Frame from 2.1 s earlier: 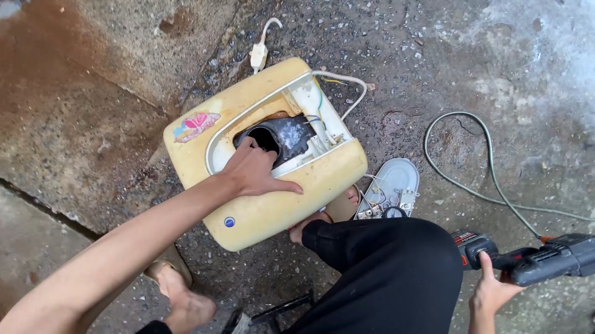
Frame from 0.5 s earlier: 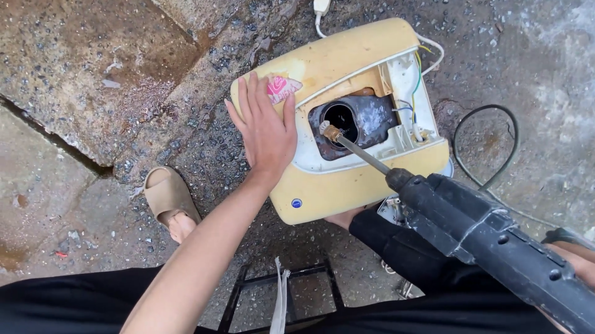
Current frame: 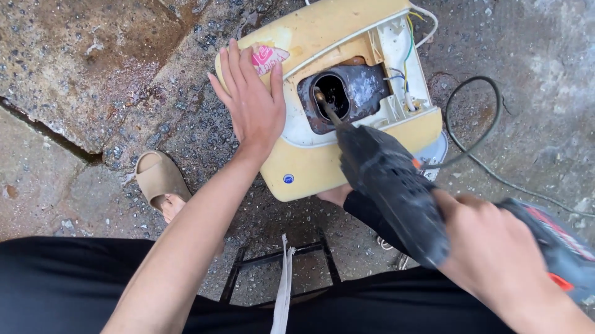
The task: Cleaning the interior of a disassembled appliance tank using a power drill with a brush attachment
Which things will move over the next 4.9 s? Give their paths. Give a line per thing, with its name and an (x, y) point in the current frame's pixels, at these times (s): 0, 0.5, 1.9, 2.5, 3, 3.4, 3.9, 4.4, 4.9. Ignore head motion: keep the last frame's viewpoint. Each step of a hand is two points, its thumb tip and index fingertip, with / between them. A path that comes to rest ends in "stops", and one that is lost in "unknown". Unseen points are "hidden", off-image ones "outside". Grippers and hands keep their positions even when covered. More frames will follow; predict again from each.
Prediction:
black cordless drill-style power tool: (418, 204) (392, 195) (373, 197) (369, 198) (373, 199) (381, 198) (377, 192) (371, 193) (373, 195)
left hand: (277, 63)/(248, 46) (280, 64)/(255, 48) (284, 59)/(253, 34) (288, 57)/(255, 32) (284, 58)/(258, 36) (203, 101)/(201, 94) (246, 173)/(244, 172) stops
right hand: (439, 234)/(441, 203) (380, 229)/(366, 212) (348, 215)/(354, 224) (346, 215)/(353, 225) (349, 215)/(356, 230) (356, 214)/(357, 222) (352, 202)/(358, 218) (353, 204)/(368, 221) (353, 208)/(368, 222)

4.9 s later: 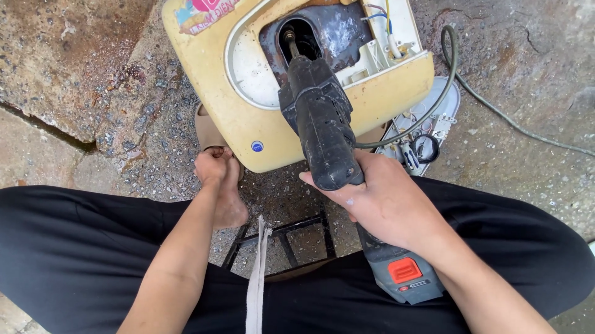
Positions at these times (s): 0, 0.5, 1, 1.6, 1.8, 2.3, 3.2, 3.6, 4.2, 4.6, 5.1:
black cordless drill-style power tool: (335, 165) (332, 174) (377, 164) (409, 156) (378, 156) (305, 151) (314, 144) (318, 141) (318, 132) (333, 125) (357, 145)
left hand: (229, 152)/(226, 155) (229, 151)/(225, 155) (230, 151)/(226, 153) (227, 147)/(222, 149) (228, 148)/(221, 148) (226, 149)/(218, 151) (226, 151)/(219, 148) (228, 152)/(222, 150) (223, 156)/(219, 155) outside outside
right hand: (309, 182)/(333, 199) (310, 191)/(331, 202) (347, 185)/(338, 188) (380, 184)/(383, 192) (350, 184)/(357, 198) (287, 170)/(303, 174) (298, 172)/(316, 186) (294, 159)/(326, 182) (285, 161)/(295, 162) (305, 161)/(319, 168) (352, 203)/(373, 205)

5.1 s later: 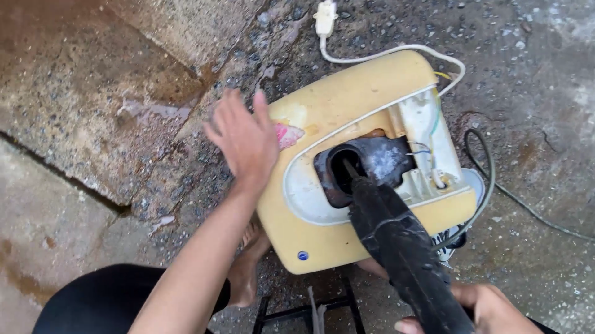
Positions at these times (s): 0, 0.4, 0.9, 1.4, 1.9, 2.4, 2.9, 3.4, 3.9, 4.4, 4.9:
black cordless drill-style power tool: (409, 264) (412, 264) (419, 279) (441, 279) (434, 285) (436, 279) (440, 278) (441, 282) (435, 283) (429, 293) (421, 285)
left hand: (259, 92)/(237, 87) (254, 96)/(237, 91) (253, 95)/(240, 90) (258, 97)/(241, 92) (263, 96)/(248, 94) (262, 96)/(247, 93) (262, 95)/(247, 92) (262, 94)/(248, 92) (259, 93)/(248, 90) (256, 100)/(247, 96) (258, 101)/(248, 95)
right hand: (410, 331)/outside (410, 325)/(438, 333) (404, 325)/(398, 309) (433, 325)/(408, 306) (420, 322)/(446, 333) (424, 318)/(433, 324) (424, 318)/(428, 322) (424, 320)/(427, 322) (415, 319)/(403, 316) (407, 323)/(416, 333) (402, 317)/(416, 333)

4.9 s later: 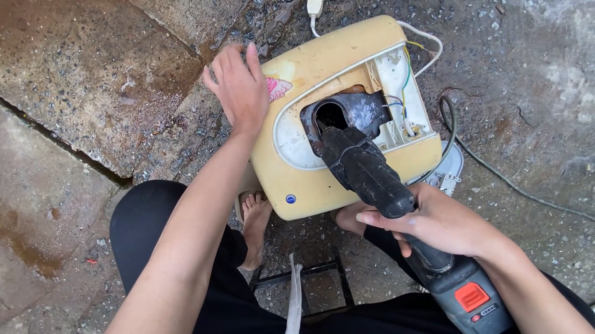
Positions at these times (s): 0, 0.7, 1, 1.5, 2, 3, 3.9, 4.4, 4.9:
right hand: (369, 218)/(382, 237) (369, 218)/(396, 235) (365, 225)/(371, 233) (369, 217)/(380, 227) (373, 209)/(395, 221) (357, 223)/(376, 225) (357, 223)/(394, 234) (359, 223)/(395, 233) (362, 213)/(386, 227)

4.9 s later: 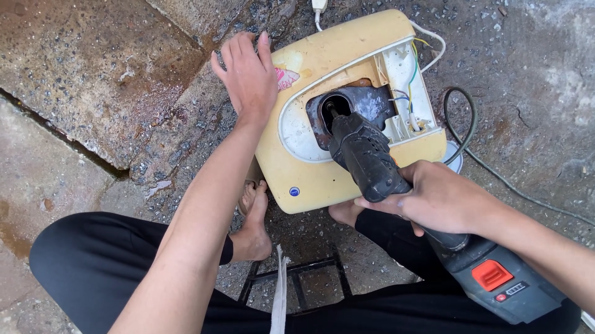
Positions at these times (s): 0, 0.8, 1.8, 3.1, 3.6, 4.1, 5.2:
black cordless drill-style power tool: (390, 186) (383, 188) (364, 177) (360, 219) (314, 193) (305, 194) (335, 195)
left hand: (264, 37)/(254, 37) (263, 36)/(254, 38) (262, 36)/(254, 37) (256, 38)/(251, 39) (277, 83)/(277, 75) (271, 234)/(293, 199) (335, 238)/(329, 209)
right hand: (366, 206)/(390, 221) (364, 212)/(394, 220) (339, 208)/(368, 215) (336, 251)/(336, 241) (288, 195)/(290, 200) (281, 188)/(276, 200) (302, 194)/(304, 203)

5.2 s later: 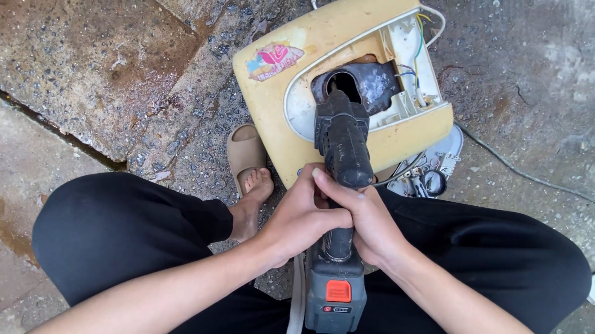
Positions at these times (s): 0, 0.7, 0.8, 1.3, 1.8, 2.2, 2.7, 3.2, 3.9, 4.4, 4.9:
black cordless drill-style power tool: (349, 172) (363, 165) (363, 167) (396, 162) (410, 152) (417, 150) (414, 142) (414, 127) (436, 131) (415, 146) (410, 154)
left hand: (352, 216)/(342, 187) (371, 217)/(351, 179) (370, 218)/(352, 179) (405, 207)/(379, 176) (431, 200)/(397, 170) (440, 198)/(401, 172) (441, 195)/(404, 164) (439, 168)/(404, 154) (296, 26)/(275, 0) (286, 27)/(262, 9) (285, 28)/(264, 11)
right hand: (315, 172)/(315, 182) (349, 176)/(342, 189) (348, 178)/(342, 189) (385, 159)/(372, 182) (409, 149)/(395, 170) (416, 149)/(400, 169) (412, 153)/(398, 170) (411, 145)/(409, 172) (430, 146)/(431, 170) (416, 161)/(416, 180) (409, 159)/(407, 184)

